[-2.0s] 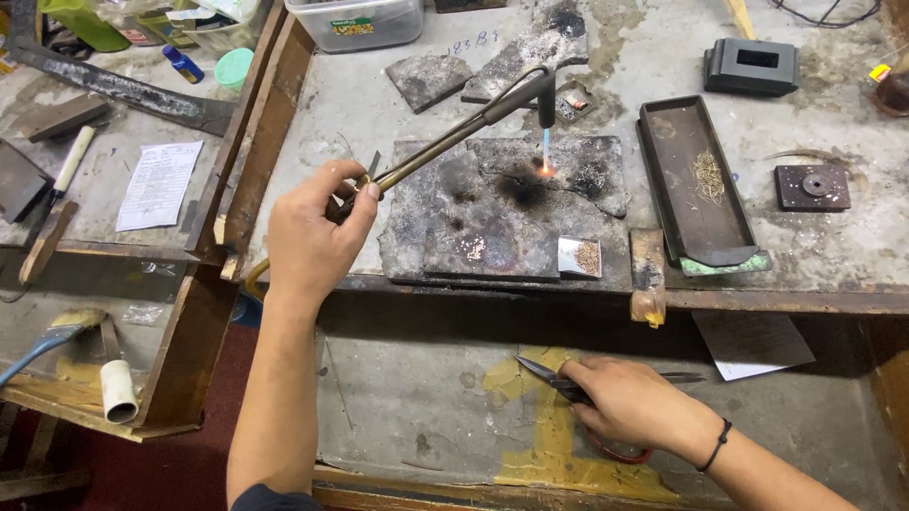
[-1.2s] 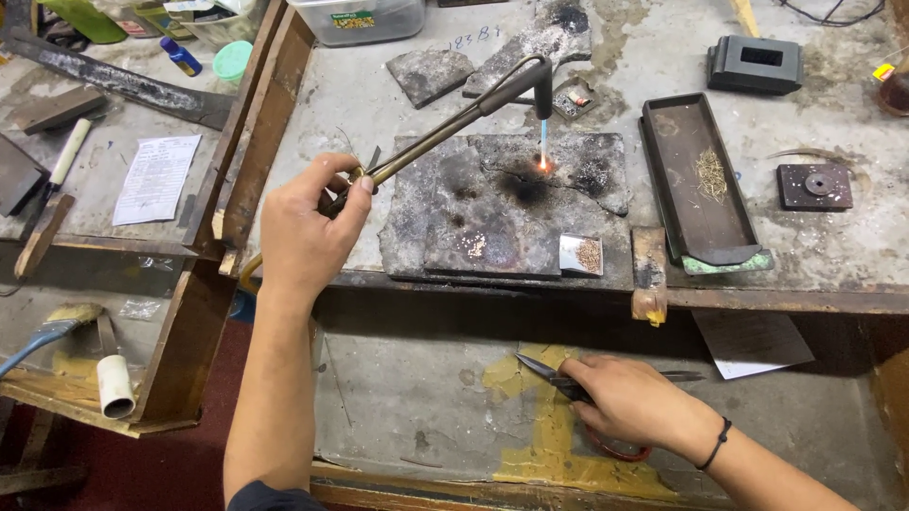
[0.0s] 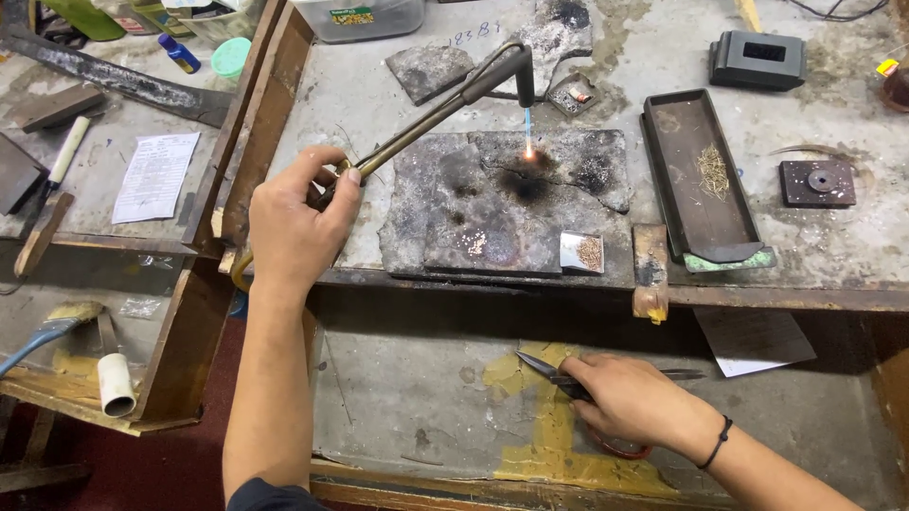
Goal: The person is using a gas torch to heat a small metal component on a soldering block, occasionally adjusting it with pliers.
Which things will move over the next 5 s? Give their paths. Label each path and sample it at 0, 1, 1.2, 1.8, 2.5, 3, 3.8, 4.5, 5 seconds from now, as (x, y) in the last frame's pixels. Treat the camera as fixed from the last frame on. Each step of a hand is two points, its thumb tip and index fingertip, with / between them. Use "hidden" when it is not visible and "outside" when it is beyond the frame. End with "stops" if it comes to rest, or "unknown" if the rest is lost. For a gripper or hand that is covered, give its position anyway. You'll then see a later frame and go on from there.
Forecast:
brass gas torch: (413, 131) (414, 131) (415, 130) (412, 131) (414, 130) (412, 130) (424, 137) (449, 145) (451, 137)
left hand: (351, 172)/(350, 163) (354, 172)/(349, 163) (355, 172)/(350, 164) (353, 171)/(351, 165) (354, 170)/(352, 164) (355, 170)/(352, 165) (368, 174)/(364, 169) (383, 186)/(381, 181) (391, 176)/(387, 173)

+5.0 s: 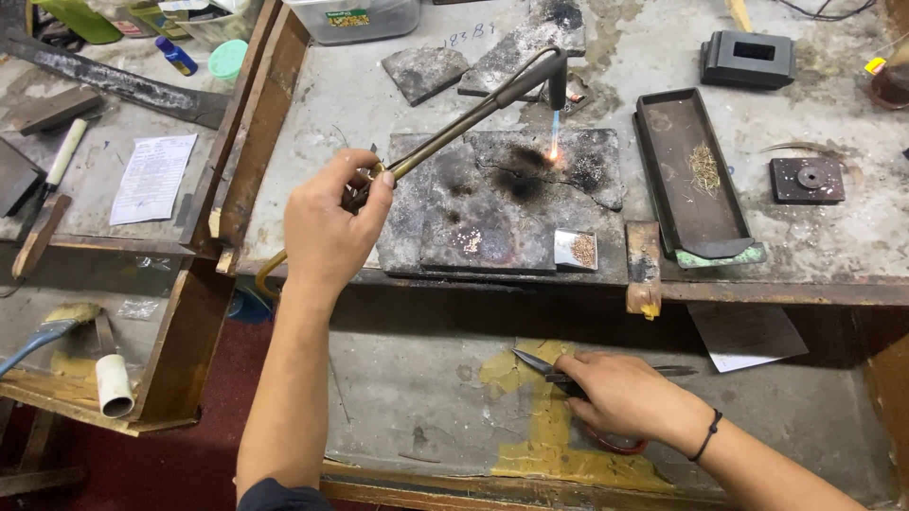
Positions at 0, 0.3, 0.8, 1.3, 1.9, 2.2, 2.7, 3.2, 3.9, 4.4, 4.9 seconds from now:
brass gas torch: (445, 136) (442, 130) (438, 128) (435, 126) (426, 122) (436, 128) (430, 127) (428, 125) (430, 127) (427, 125) (417, 122)
left hand: (386, 175)/(382, 172) (384, 172)/(379, 169) (379, 171)/(374, 166) (375, 168)/(370, 166) (370, 167)/(365, 163) (378, 171)/(373, 165) (377, 169)/(372, 165) (375, 167)/(371, 163) (374, 168)/(371, 166) (372, 166)/(368, 165) (361, 164)/(357, 159)

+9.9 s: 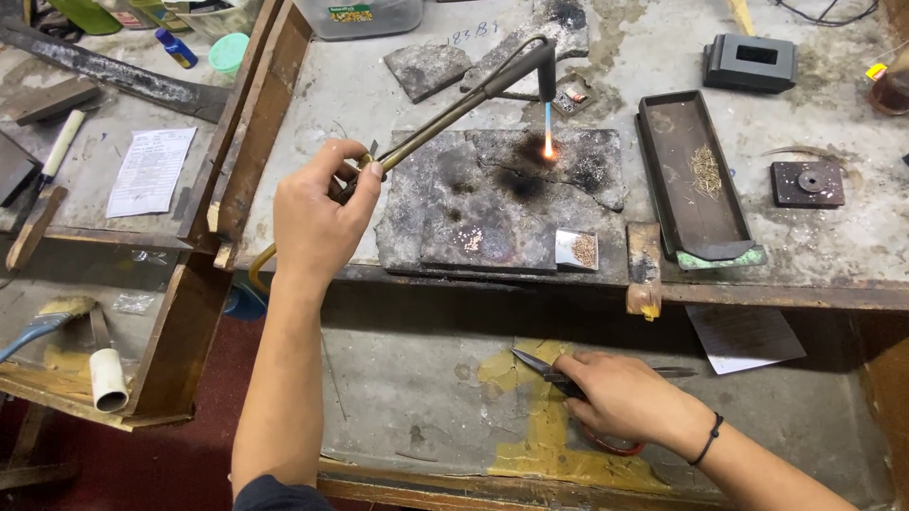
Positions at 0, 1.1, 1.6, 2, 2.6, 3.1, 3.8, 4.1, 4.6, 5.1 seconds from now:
brass gas torch: (433, 125) (441, 132) (434, 123) (436, 131) (445, 127) (443, 126) (419, 121) (410, 119) (397, 117) (390, 121)
left hand: (374, 164)/(372, 167) (380, 169)/(376, 166) (375, 164)/(372, 165) (375, 168)/(372, 166) (382, 168)/(379, 162) (383, 168)/(380, 164) (365, 161)/(360, 157) (356, 160)/(352, 155) (340, 159)/(339, 157) (331, 162)/(330, 161)

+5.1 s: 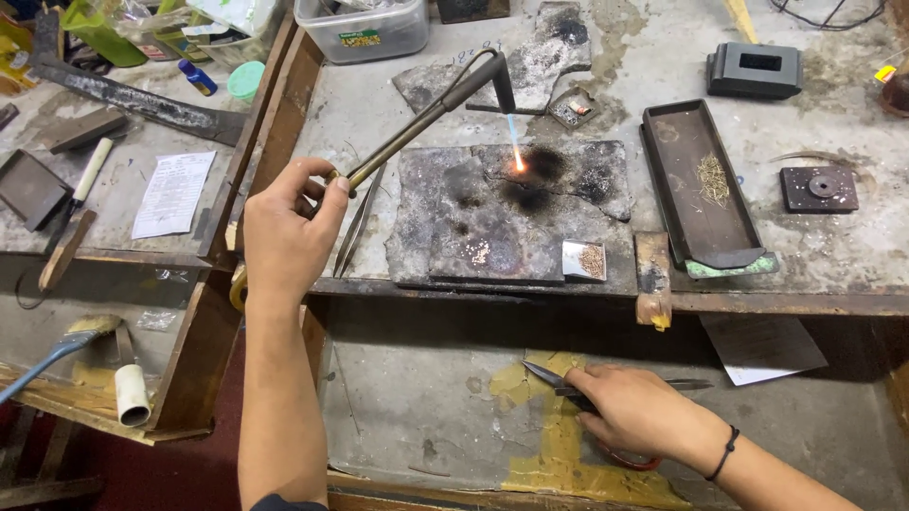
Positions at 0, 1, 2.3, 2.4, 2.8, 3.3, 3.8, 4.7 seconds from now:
brass gas torch: (396, 141) (393, 142) (384, 137) (392, 144) (413, 137) (400, 135) (415, 134) (452, 157)
left hand: (340, 181)/(339, 180) (336, 183)/(335, 184) (330, 180)/(329, 179) (336, 184)/(335, 185) (358, 180)/(355, 176) (348, 178)/(346, 174) (364, 179)/(359, 172) (397, 195)/(393, 190)

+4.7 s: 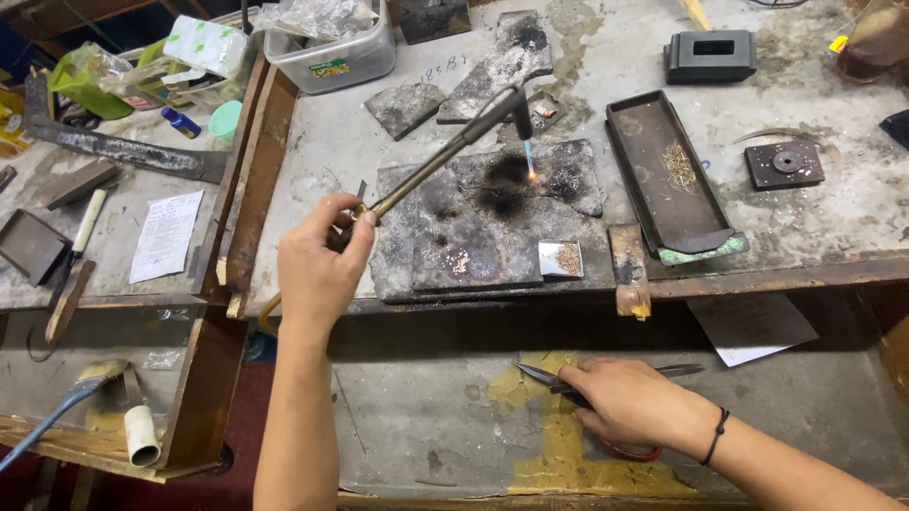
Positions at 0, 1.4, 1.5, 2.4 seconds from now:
brass gas torch: (418, 173) (413, 154) (412, 156) (420, 159)

